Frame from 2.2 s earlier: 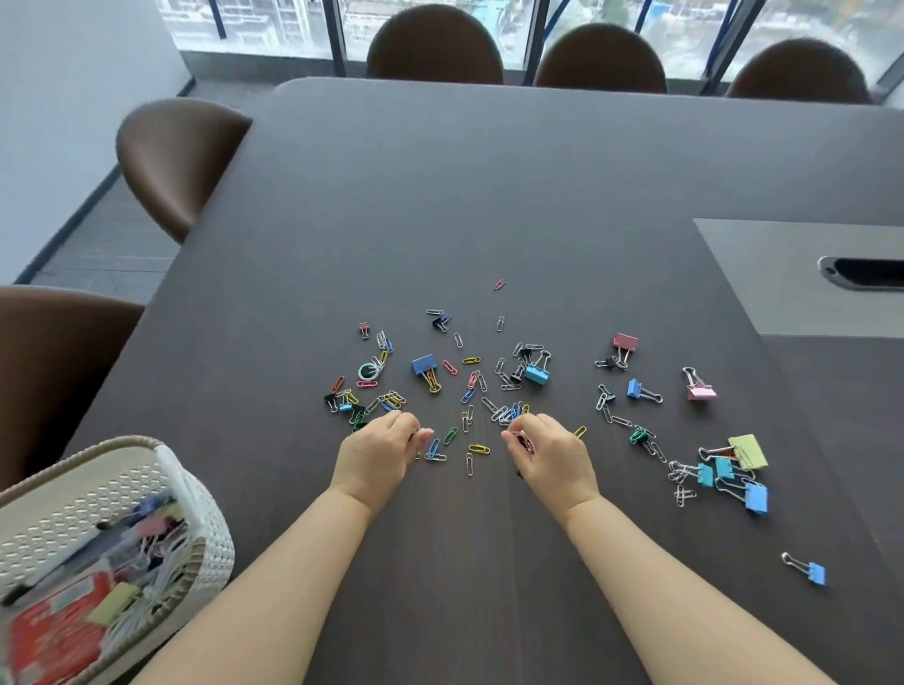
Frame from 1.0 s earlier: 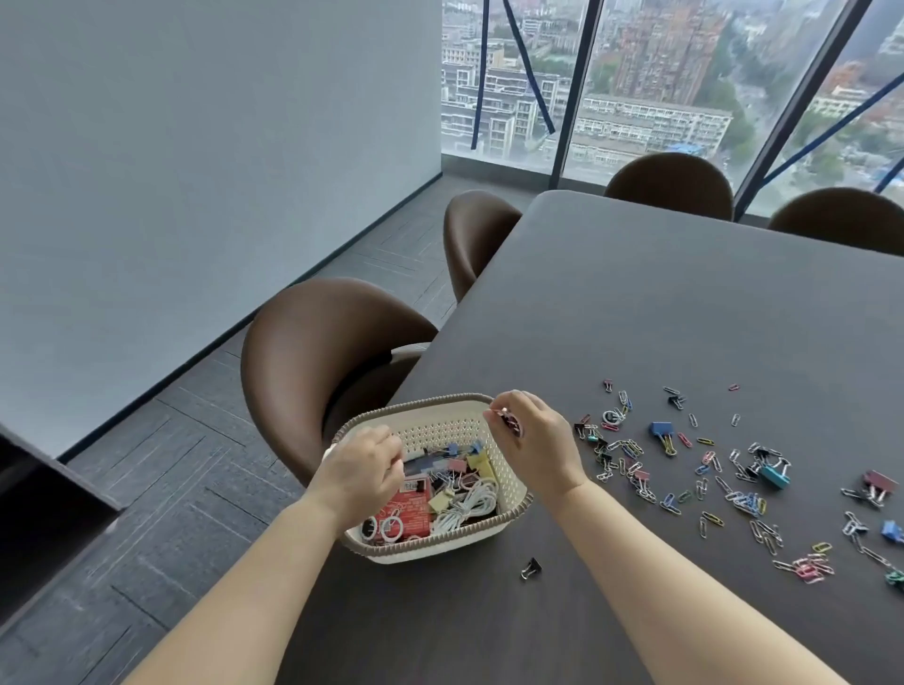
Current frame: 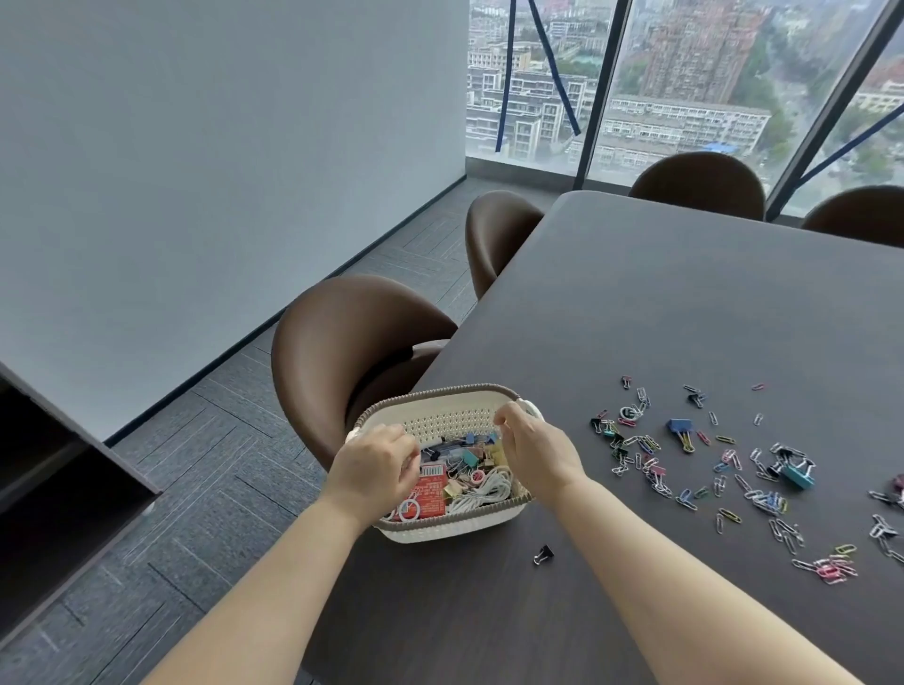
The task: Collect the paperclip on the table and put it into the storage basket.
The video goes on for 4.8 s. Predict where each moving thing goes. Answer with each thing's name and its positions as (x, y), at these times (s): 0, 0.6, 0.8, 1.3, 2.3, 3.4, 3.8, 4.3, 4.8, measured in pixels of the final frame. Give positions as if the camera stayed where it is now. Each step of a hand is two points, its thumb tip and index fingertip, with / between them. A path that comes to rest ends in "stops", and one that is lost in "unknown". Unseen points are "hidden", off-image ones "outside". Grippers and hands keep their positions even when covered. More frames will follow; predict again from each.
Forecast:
dark blue binder clip with gold handles: (681, 428) (681, 428) (681, 428) (681, 428) (671, 456) (643, 459) (484, 422) (435, 480) (435, 480)
large teal binder clip: (797, 476) (797, 476) (797, 476) (797, 476) hidden (747, 489) (646, 421) (539, 412) (448, 444)
left hand: (417, 454)/(409, 467) (583, 572)/(580, 547) (590, 585)/(565, 524) (665, 536)/(639, 473) (695, 459)/(678, 440) (688, 454)/(669, 446) (518, 418)/(504, 406) (436, 435)/(445, 425) (387, 459)/(384, 455)
right hand: (506, 419)/(499, 417) (649, 530)/(648, 498) (688, 579)/(701, 532) (745, 575)/(801, 539) (735, 459)/(749, 457) (753, 465)/(759, 475) (644, 399)/(650, 409) (523, 397)/(530, 399) (451, 431)/(470, 436)

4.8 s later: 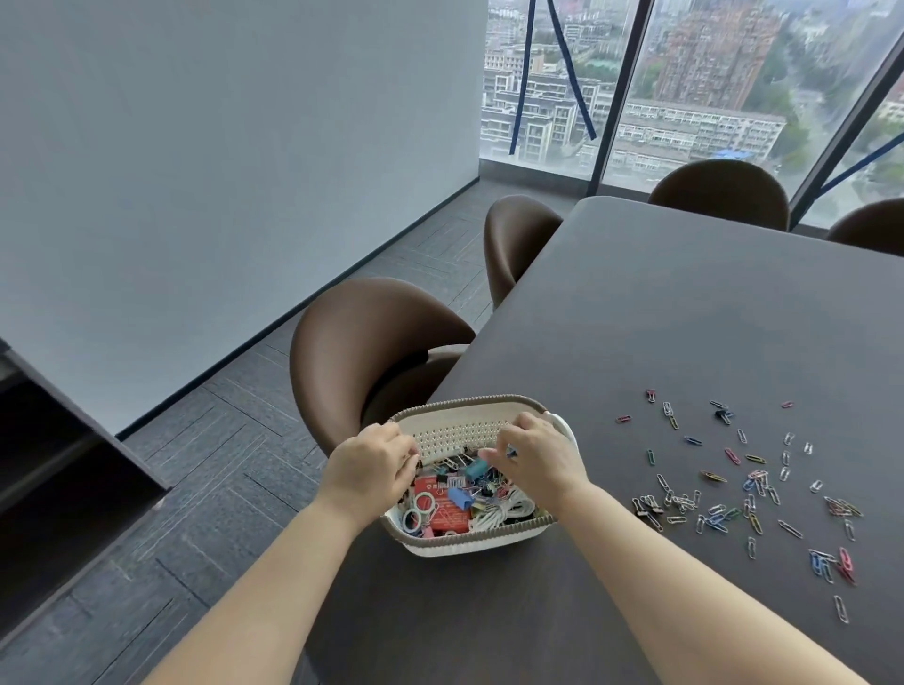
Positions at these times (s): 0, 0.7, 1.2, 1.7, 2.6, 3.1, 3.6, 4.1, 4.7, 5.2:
bunch of colored paperclips: hidden hidden (690, 501) (686, 461) (690, 424) (701, 496) (726, 468) (720, 464) (718, 452) hidden
bunch of colored paperclips: hidden hidden (757, 484) (757, 484) (717, 421) (766, 517) (772, 496) (769, 490) hidden hidden
left hand: (414, 472)/(411, 467) (588, 493)/(593, 459) (703, 553)/(677, 483) (705, 473)/(676, 412) (691, 425)/(681, 412) (717, 501)/(696, 481) (744, 479)/(722, 420) (730, 462)/(707, 465) (727, 442)/(700, 460) (518, 439)/(502, 455)
right hand: (480, 445)/(498, 450) (686, 486)/(690, 453) (786, 585)/(835, 551) (748, 489)/(797, 457) (722, 429)/(706, 404) (786, 511)/(773, 489) (765, 483)/(810, 448) (774, 474)/(788, 490) (808, 462)/(848, 486) (645, 410)/(681, 438)

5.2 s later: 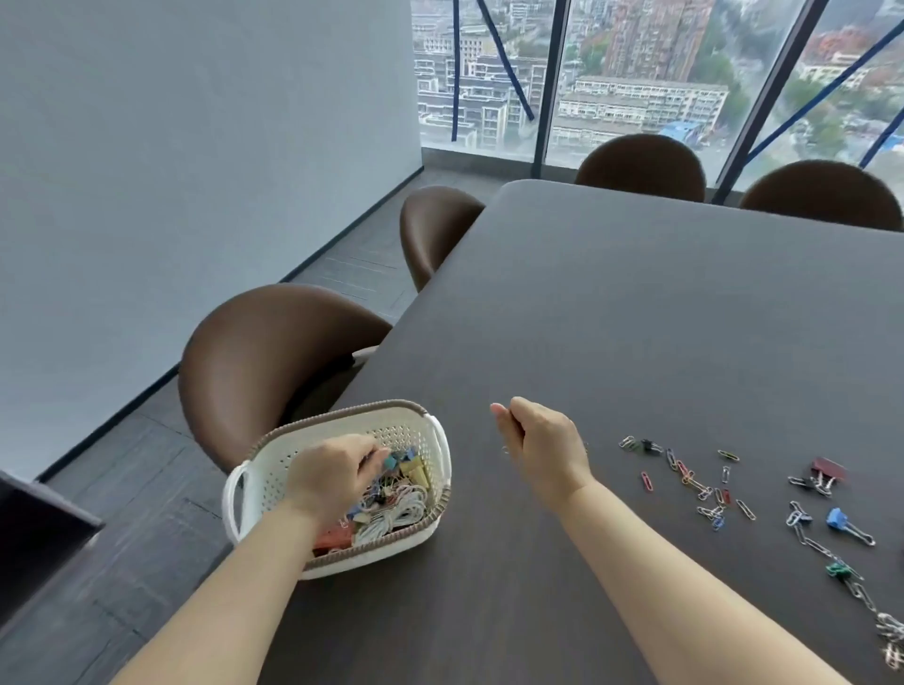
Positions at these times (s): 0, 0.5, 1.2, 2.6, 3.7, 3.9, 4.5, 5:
dusty red binder clip: (828, 470) (828, 470) (828, 470) (828, 470) (825, 460) (795, 471) (763, 501) hidden
small blue binder clip: (839, 520) (839, 520) (839, 520) (839, 520) (814, 481) (784, 488) hidden hidden
left hand: (383, 448)/(367, 467) (332, 481)/(314, 483) (341, 476)/(344, 472) (651, 470)/(620, 416) (699, 470)/(692, 460) (700, 503)/(688, 463) (693, 492)/(672, 465) (684, 480)/(656, 484)
right hand: (497, 407)/(529, 434) (376, 414)/(400, 438) (419, 433)/(433, 448) (692, 495)/(713, 466) (726, 473)/(772, 447) (720, 495)/(740, 465) (724, 501)/(744, 497) (729, 498)/(758, 512)

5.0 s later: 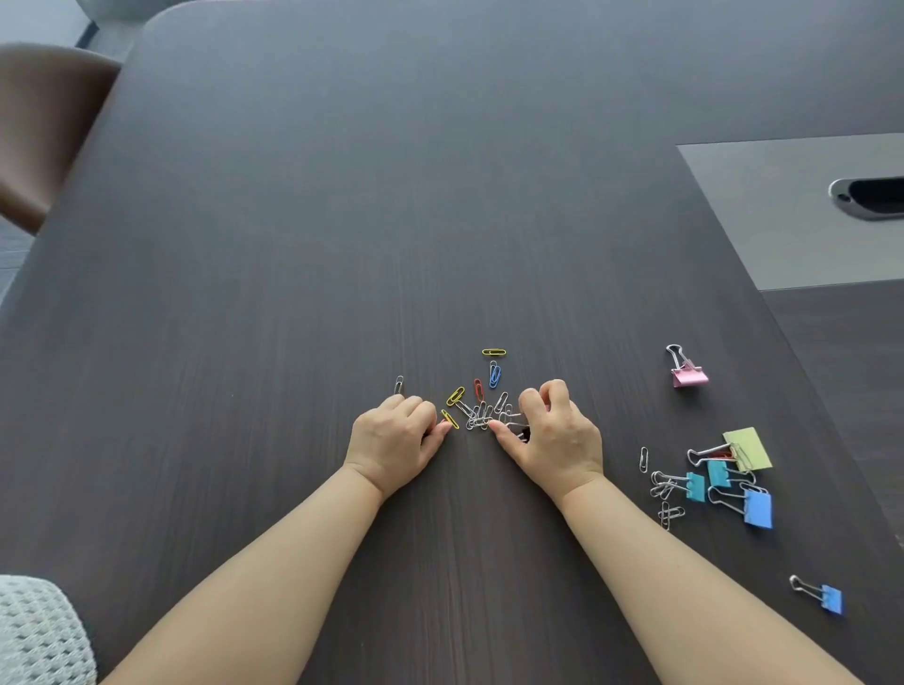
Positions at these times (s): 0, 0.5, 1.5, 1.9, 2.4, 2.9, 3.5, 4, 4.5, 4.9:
large yellow binder clip: (746, 449) (746, 449) (746, 449) (746, 449) (746, 449) (746, 449) (746, 449) (746, 449) (730, 412) (630, 375)
large light blue binder clip: (757, 508) (757, 508) (757, 508) (757, 508) (757, 508) (757, 508) (757, 508) (757, 508) (735, 452) (653, 421)
small teal binder clip: (695, 487) (695, 487) (695, 487) (695, 487) (695, 487) (695, 487) (695, 487) (695, 487) (685, 478) (626, 438)
teal binder clip: (719, 473) (719, 473) (719, 473) (719, 473) (719, 473) (719, 473) (719, 473) (719, 473) (691, 447) (609, 414)
bunch of blue and silver paperclips: hidden hidden hidden hidden hidden hidden (438, 493) (608, 529) (574, 453) (558, 443)
left hand: (444, 416)/(418, 432) (384, 442)/(359, 490) outside outside outside (133, 671)/(137, 612) (460, 502)/(414, 443) (649, 525)/(598, 442) (597, 460)/(530, 370) (577, 453)/(541, 390)
right hand: (495, 417)/(529, 414) (479, 449)/(524, 467) outside outside outside (330, 580)/(336, 499) (616, 622)/(634, 553) (727, 552)/(818, 516) (661, 482)/(703, 402) (611, 440)/(620, 395)

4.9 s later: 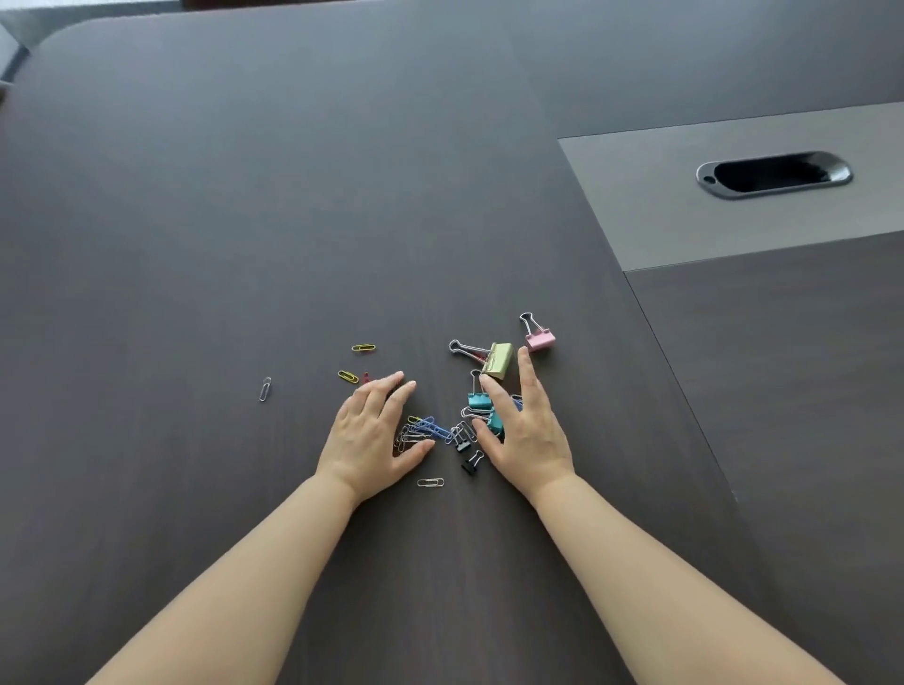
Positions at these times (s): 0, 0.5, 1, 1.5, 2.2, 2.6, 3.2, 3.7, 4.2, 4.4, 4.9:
large yellow binder clip: (497, 360) (494, 357) (494, 357) (494, 357) (494, 357) (494, 357) (494, 357) (494, 357) (494, 357) (500, 356) (472, 405)
large light blue binder clip: (516, 403) hidden hidden hidden hidden hidden outside stops
small teal binder clip: (494, 421) (493, 443) (491, 468) (321, 492) outside hidden hidden hidden hidden hidden hidden
teal binder clip: (479, 400) (479, 439) hidden hidden hidden hidden hidden hidden hidden hidden hidden
bunch of blue and silver paperclips: (420, 431) (427, 439) (418, 474) hidden hidden hidden hidden hidden hidden hidden hidden
small bunch of colored paperclips: hidden hidden hidden (351, 528) (351, 528) (351, 528) (351, 528) (351, 528) (350, 449) (358, 416) (387, 414)
left hand: (431, 438)/(409, 381) (442, 466)/(425, 425) (425, 469)/(395, 490) (75, 532)/(96, 577) outside outside outside (350, 633)/(329, 495) (371, 462)/(313, 371) (369, 426)/(326, 343) (386, 413)/(386, 381)
right hand: (477, 424)/(484, 380) (458, 457)/(471, 424) (477, 463)/(499, 464) (283, 491)/(323, 497) outside outside (114, 615)/(119, 545) (472, 559)/(529, 492) (430, 478)/(488, 395) (428, 430)/(485, 348) (443, 406)/(468, 386)

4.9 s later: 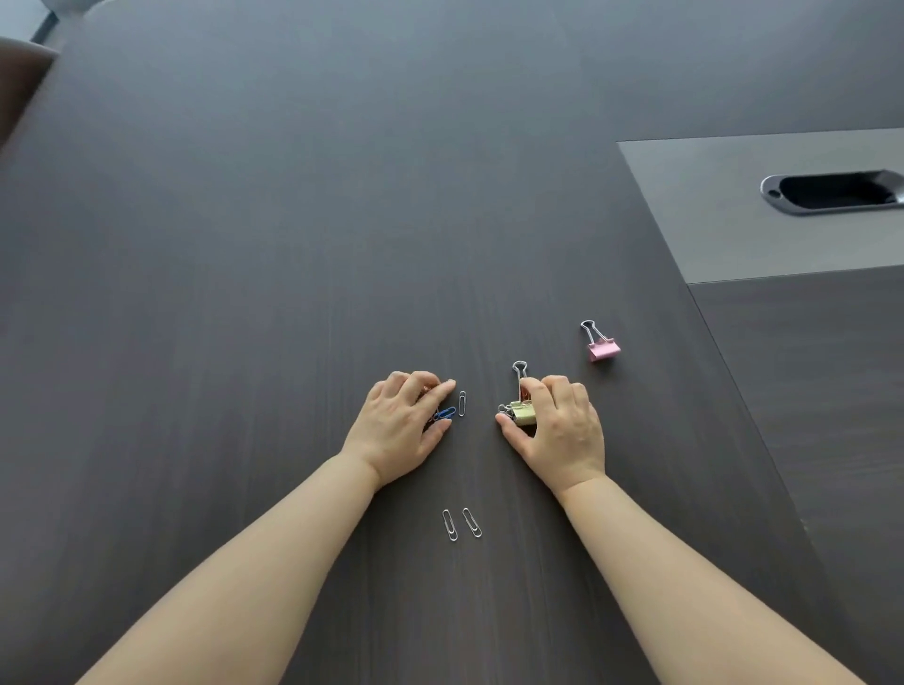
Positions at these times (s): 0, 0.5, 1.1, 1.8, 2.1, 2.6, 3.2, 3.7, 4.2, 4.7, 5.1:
pink binder clip: (603, 347) (603, 347) (603, 347) (603, 347) (603, 347) (603, 347) (603, 347) (603, 347) (605, 346) (546, 404) (544, 424)
large yellow binder clip: (524, 411) (519, 419) (435, 451) outside outside outside outside hidden hidden hidden hidden
left hand: (446, 416)/(443, 382) (448, 417)/(417, 433) (227, 514)/(214, 555) outside outside outside (280, 619)/(270, 580) (415, 500)/(393, 413) (496, 448)/(491, 363) (475, 465)/(471, 429) (469, 462)/(448, 453)
right hand: (504, 412)/(527, 392) (499, 415)/(519, 408) (377, 483)/(422, 464) outside outside outside (420, 552)/(452, 475) (450, 506)/(536, 438) (524, 396)/(598, 336) (523, 421)/(525, 405) (525, 419)/(544, 399)

